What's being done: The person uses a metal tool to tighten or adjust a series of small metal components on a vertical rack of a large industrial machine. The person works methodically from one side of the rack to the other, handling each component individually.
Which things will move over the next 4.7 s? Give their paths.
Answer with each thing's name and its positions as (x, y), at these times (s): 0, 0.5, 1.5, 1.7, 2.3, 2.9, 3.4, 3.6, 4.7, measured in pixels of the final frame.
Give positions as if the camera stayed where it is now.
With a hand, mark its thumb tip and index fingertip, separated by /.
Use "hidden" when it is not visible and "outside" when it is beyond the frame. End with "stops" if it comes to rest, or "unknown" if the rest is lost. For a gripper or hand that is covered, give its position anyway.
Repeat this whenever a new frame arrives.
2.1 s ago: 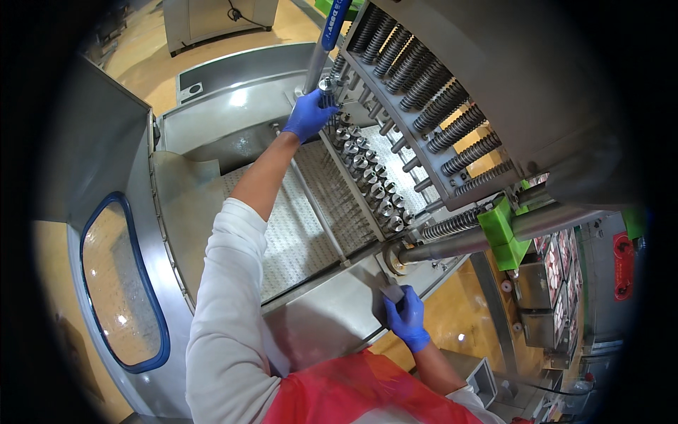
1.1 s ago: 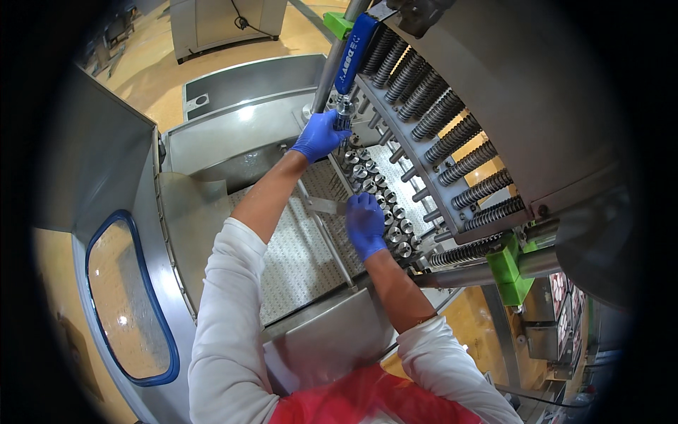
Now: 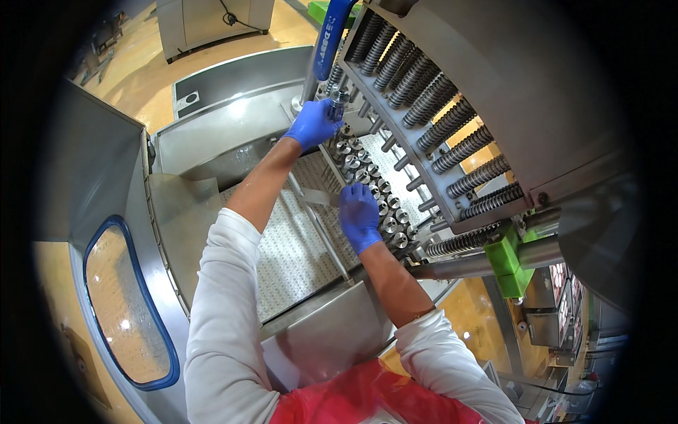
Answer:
flat metal wrench: (321, 197) (321, 196) (321, 197) (322, 198) (324, 197) (324, 197) (326, 197) (328, 196) (343, 150)
steel needle cluster with nut: (337, 104) (334, 102) (342, 110) (339, 110) (337, 110) (342, 116) (344, 109) (345, 107) hidden
left hand: (342, 121)/(336, 111) (340, 121)/(334, 111) (344, 128)/(339, 117) (343, 129)/(342, 114) (343, 128)/(336, 118) (347, 129)/(341, 115) (353, 118)/(351, 109) (354, 117)/(351, 108) (383, 53)/(376, 42)
right hand: (347, 198)/(348, 195) (345, 198)/(347, 194) (345, 198)/(347, 195) (346, 198)/(348, 195) (348, 199)/(349, 197) (348, 197)/(349, 196) (348, 197)/(349, 195) (347, 196)/(348, 195) (325, 169)/(329, 177)

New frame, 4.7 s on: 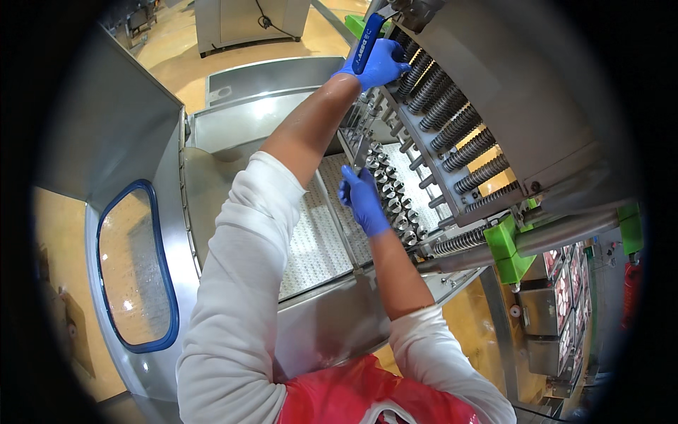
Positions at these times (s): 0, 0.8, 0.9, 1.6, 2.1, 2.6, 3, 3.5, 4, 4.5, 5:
flat metal wrench: (362, 152) (371, 114) (366, 117) (373, 203) (377, 266) (394, 277) stops
steel needle cluster with nut: hidden hidden hidden hidden hidden hidden (363, 148) (367, 127) stops
left hand: (404, 66)/(398, 56) (409, 71)/(400, 62) (405, 72)/(396, 64) (405, 69)/(400, 60) (349, 108)/(349, 101) (359, 146)/(359, 135) (364, 148)/(358, 138) (374, 133)/(369, 127) stops
right hand: (345, 167)/(347, 175) (347, 114)/(335, 110) (344, 113)/(332, 107) (318, 142)/(309, 137) (366, 287)/(370, 279) (380, 295)/(384, 289) stops

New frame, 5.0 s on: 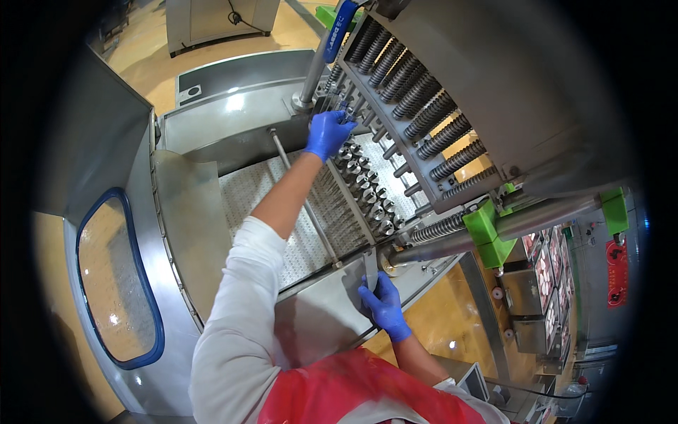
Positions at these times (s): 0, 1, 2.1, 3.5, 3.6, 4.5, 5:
flat metal wrench: (371, 269) (364, 253) (357, 97) (369, 263) stops
steel needle cluster with nut: (346, 116) (344, 118) (345, 121) (329, 98) (330, 97) (340, 108) (349, 115)
left hand: (354, 124)/(345, 117) (353, 124)/(346, 115) (349, 122)/(346, 112) (349, 107)/(339, 95) (349, 110)/(339, 95) (351, 127)/(343, 111) (356, 125)/(346, 118)
right hand: (361, 287)/(363, 280) (351, 271)/(355, 268) (354, 127)/(365, 117) (373, 286)/(377, 270) stops

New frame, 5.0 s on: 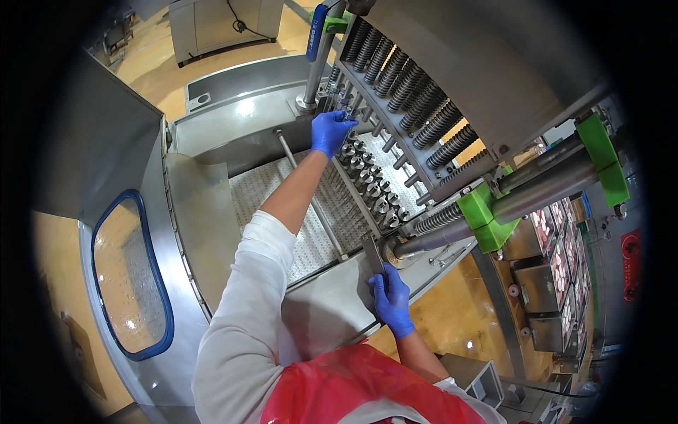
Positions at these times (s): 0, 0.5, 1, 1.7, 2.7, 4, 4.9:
flat metal wrench: (373, 257) (372, 256) (369, 257) (363, 242) (363, 242) (361, 244) (367, 238)
steel needle cluster with nut: (349, 113) (346, 111) (345, 112) (344, 113) (309, 103) (343, 114) hidden
left hand: (355, 123)/(346, 116) (356, 118)/(345, 110) (354, 119)/(346, 114) (349, 121)/(338, 114) (330, 104)/(315, 90) (353, 121)/(347, 116) (350, 92)/(343, 87)
right hand: (376, 278)/(380, 263) (377, 279)/(380, 264) (375, 280)/(379, 266) (368, 265)/(372, 251) (367, 264)/(370, 251) (364, 265)/(368, 252) (359, 251)/(361, 246)

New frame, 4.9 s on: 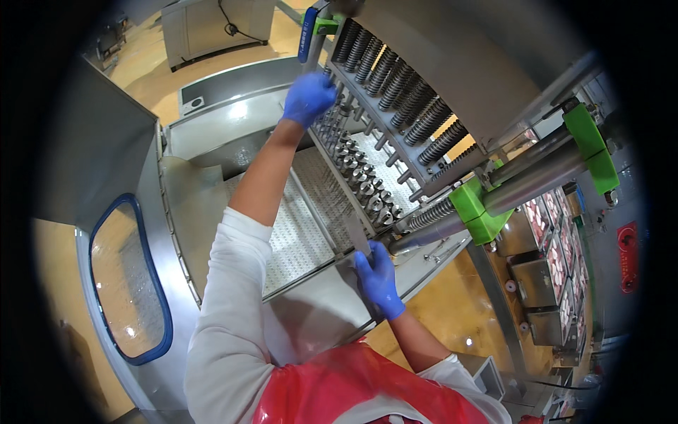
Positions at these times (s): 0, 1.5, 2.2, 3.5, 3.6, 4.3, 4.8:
flat metal wrench: (358, 235) (330, 113) (330, 107) (377, 294) stops
left hand: (336, 91)/(329, 86) (370, 60)/(362, 53) (367, 59)/(359, 53) (349, 132)/(341, 125) (346, 134)/(340, 128) (345, 131)/(342, 123) (349, 125)/(343, 120)
right hand: (351, 249)/(353, 244) (309, 113)/(312, 124) (309, 109)/(307, 116) (368, 304)/(374, 292) stops

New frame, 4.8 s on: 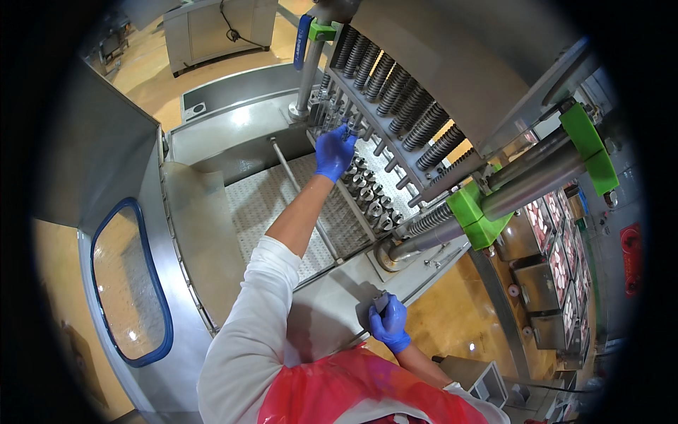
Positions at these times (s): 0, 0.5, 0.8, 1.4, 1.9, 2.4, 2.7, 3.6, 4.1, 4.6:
flat metal wrench: (380, 302) (380, 300) (374, 298) (368, 259) (359, 125) (364, 149) (365, 218) (376, 271) (372, 271) (369, 271)
steel needle cluster with nut: (350, 130) (351, 134) (338, 128) (347, 134) (347, 135) (353, 152) (349, 137) (337, 127) (341, 130) (341, 142)
left hand: (355, 133)/(350, 128) (355, 137)/(350, 129) (345, 134)/(344, 126) (352, 138)/(349, 131) (353, 140)/(350, 131) (354, 154)/(349, 145) (347, 139)/(342, 133) (345, 137)/(341, 123) (352, 142)/(345, 127) (338, 144)/(331, 135)
right hand: (371, 310)/(378, 298) (372, 308)/(378, 299) (369, 308)/(374, 297) (363, 279)/(372, 265) (362, 162)/(369, 145) (362, 183)/(370, 167) (363, 247)/(367, 230) (379, 293)/(384, 279) (377, 294)/(381, 278) (371, 293)/(375, 278)

